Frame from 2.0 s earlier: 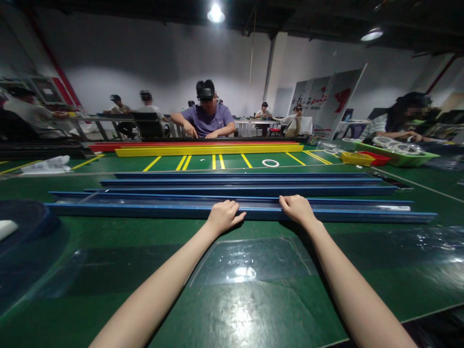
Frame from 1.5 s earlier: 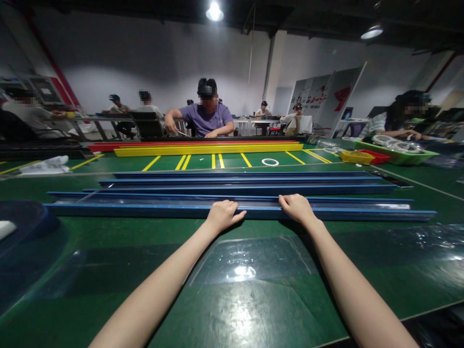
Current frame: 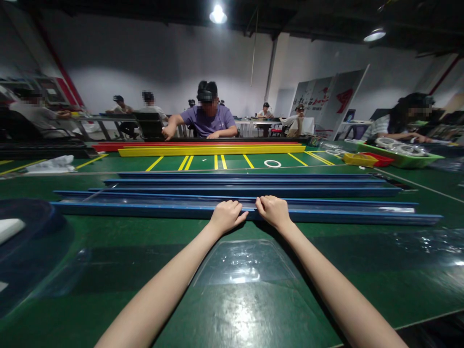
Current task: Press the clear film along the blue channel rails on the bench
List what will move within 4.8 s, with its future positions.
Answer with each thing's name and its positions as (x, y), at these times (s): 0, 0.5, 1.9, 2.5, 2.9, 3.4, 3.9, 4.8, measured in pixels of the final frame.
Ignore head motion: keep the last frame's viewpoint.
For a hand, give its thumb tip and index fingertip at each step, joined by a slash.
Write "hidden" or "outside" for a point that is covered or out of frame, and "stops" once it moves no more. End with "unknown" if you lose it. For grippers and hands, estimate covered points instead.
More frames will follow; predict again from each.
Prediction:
blue channel rail lined with clear film: (249, 209) (250, 209) (258, 210) (258, 209) (259, 209) (258, 209) (260, 210) (267, 211)
right hand: (258, 199)/(262, 207) (257, 198)/(260, 206) (280, 198)/(284, 207) (278, 198)/(281, 208) (278, 198)/(281, 209) (274, 199)/(278, 208) (258, 202)/(261, 209) (266, 201)/(269, 208)

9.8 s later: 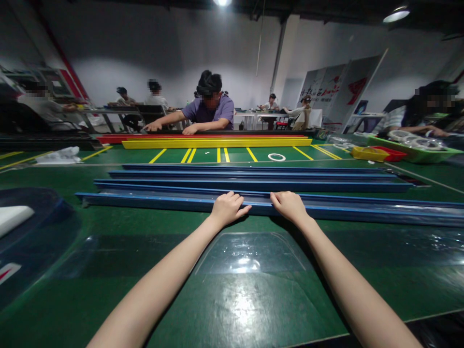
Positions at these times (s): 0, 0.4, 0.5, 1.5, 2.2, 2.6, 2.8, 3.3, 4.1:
left hand: (251, 207)/(239, 206) (250, 207)/(239, 207) (250, 207)/(239, 207) (250, 207)/(239, 206) (250, 207)/(239, 206) (250, 207)/(241, 206) (249, 207)/(240, 206) (223, 211)/(220, 203) (204, 211)/(200, 204)
right hand: (271, 194)/(275, 204) (271, 194)/(274, 204) (271, 194)/(274, 204) (271, 194)/(274, 204) (271, 194)/(274, 204) (270, 195)/(274, 205) (269, 194)/(273, 204) (238, 208)/(242, 202) (237, 210)/(237, 209)

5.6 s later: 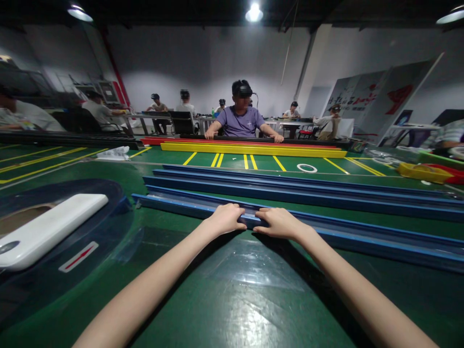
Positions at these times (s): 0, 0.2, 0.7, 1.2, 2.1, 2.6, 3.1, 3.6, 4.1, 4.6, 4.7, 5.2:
blue channel rail lined with clear film: (302, 225) (303, 227) (316, 228) (333, 230) (327, 230) (326, 229) (326, 229) (327, 229) (330, 229) (334, 230) (334, 231) (333, 225)
left hand: (247, 228)/(243, 217) (245, 229)/(242, 216) (252, 231)/(248, 218) (248, 225)/(241, 216) (245, 226)/(237, 218) (240, 205)/(233, 215) (229, 205)/(222, 213) (208, 201)/(200, 207) (222, 197)/(215, 198) (299, 233)/(288, 209) (305, 236)/(293, 209) (279, 222)/(271, 203)
right hand: (256, 229)/(258, 222) (255, 227)/(254, 223) (268, 231)/(264, 228) (292, 234)/(285, 224) (258, 226)/(261, 222) (258, 226)/(260, 223) (258, 226)/(259, 222) (258, 226)/(258, 221) (259, 218)/(261, 219) (306, 190)/(300, 194) (312, 192)/(305, 195) (319, 204)/(314, 207)

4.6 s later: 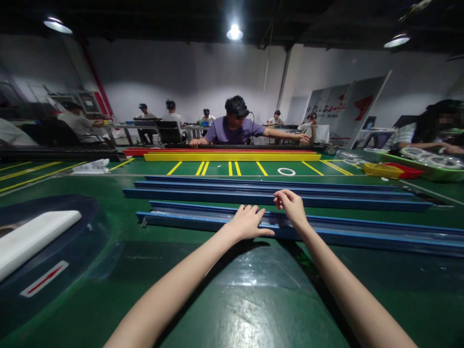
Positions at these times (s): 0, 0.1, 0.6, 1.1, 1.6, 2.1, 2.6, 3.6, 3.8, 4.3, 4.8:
blue channel rail lined with clear film: (304, 227) (305, 227) (305, 223) (280, 214) (268, 207) (268, 205) (268, 200) (266, 196) stops
left hand: (274, 232)/(265, 211) (279, 235)/(270, 210) (257, 223)/(251, 207) (225, 213)/(226, 198) (223, 208)/(222, 192) (224, 206)/(222, 190) (224, 201)/(220, 186) (231, 178)/(228, 175) (242, 176)/(241, 173) (248, 178)/(245, 174) (248, 177)/(243, 175)
right hand: (278, 193)/(274, 197) (284, 194)/(279, 197) (292, 204)/(289, 207) (284, 217)/(286, 202) (278, 212)/(281, 196) (277, 208)/(280, 194) (273, 202)/(276, 190) (270, 184)/(272, 184) (269, 179)/(268, 175) (263, 179)/(264, 176) (263, 177)/(266, 177)

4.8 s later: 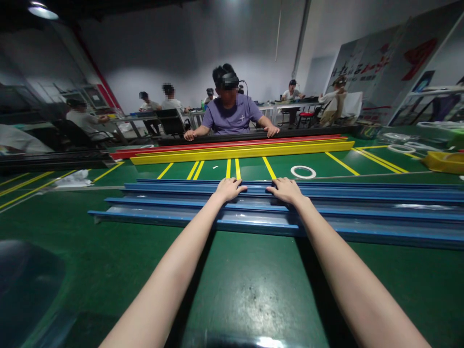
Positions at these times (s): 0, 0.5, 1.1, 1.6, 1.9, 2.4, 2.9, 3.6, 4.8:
blue channel rail: (267, 188) (264, 184) (260, 196) (260, 224) (257, 232) (248, 236) (243, 236) (221, 233) (158, 233)
left hand: (247, 188)/(242, 183) (246, 180)/(242, 174) (235, 199)/(228, 185) (229, 242)/(220, 231) (225, 254)/(216, 241) (207, 254)/(202, 241) (209, 253)/(212, 234) (264, 249)/(258, 240) (225, 245)/(229, 235)
right hand: (267, 188)/(273, 185) (270, 183)/(271, 176) (268, 200)/(272, 184) (267, 249)/(272, 233) (261, 264)/(268, 247) (239, 266)/(250, 249) (280, 250)/(281, 238) (299, 242)/(299, 245) (290, 245)/(292, 250)

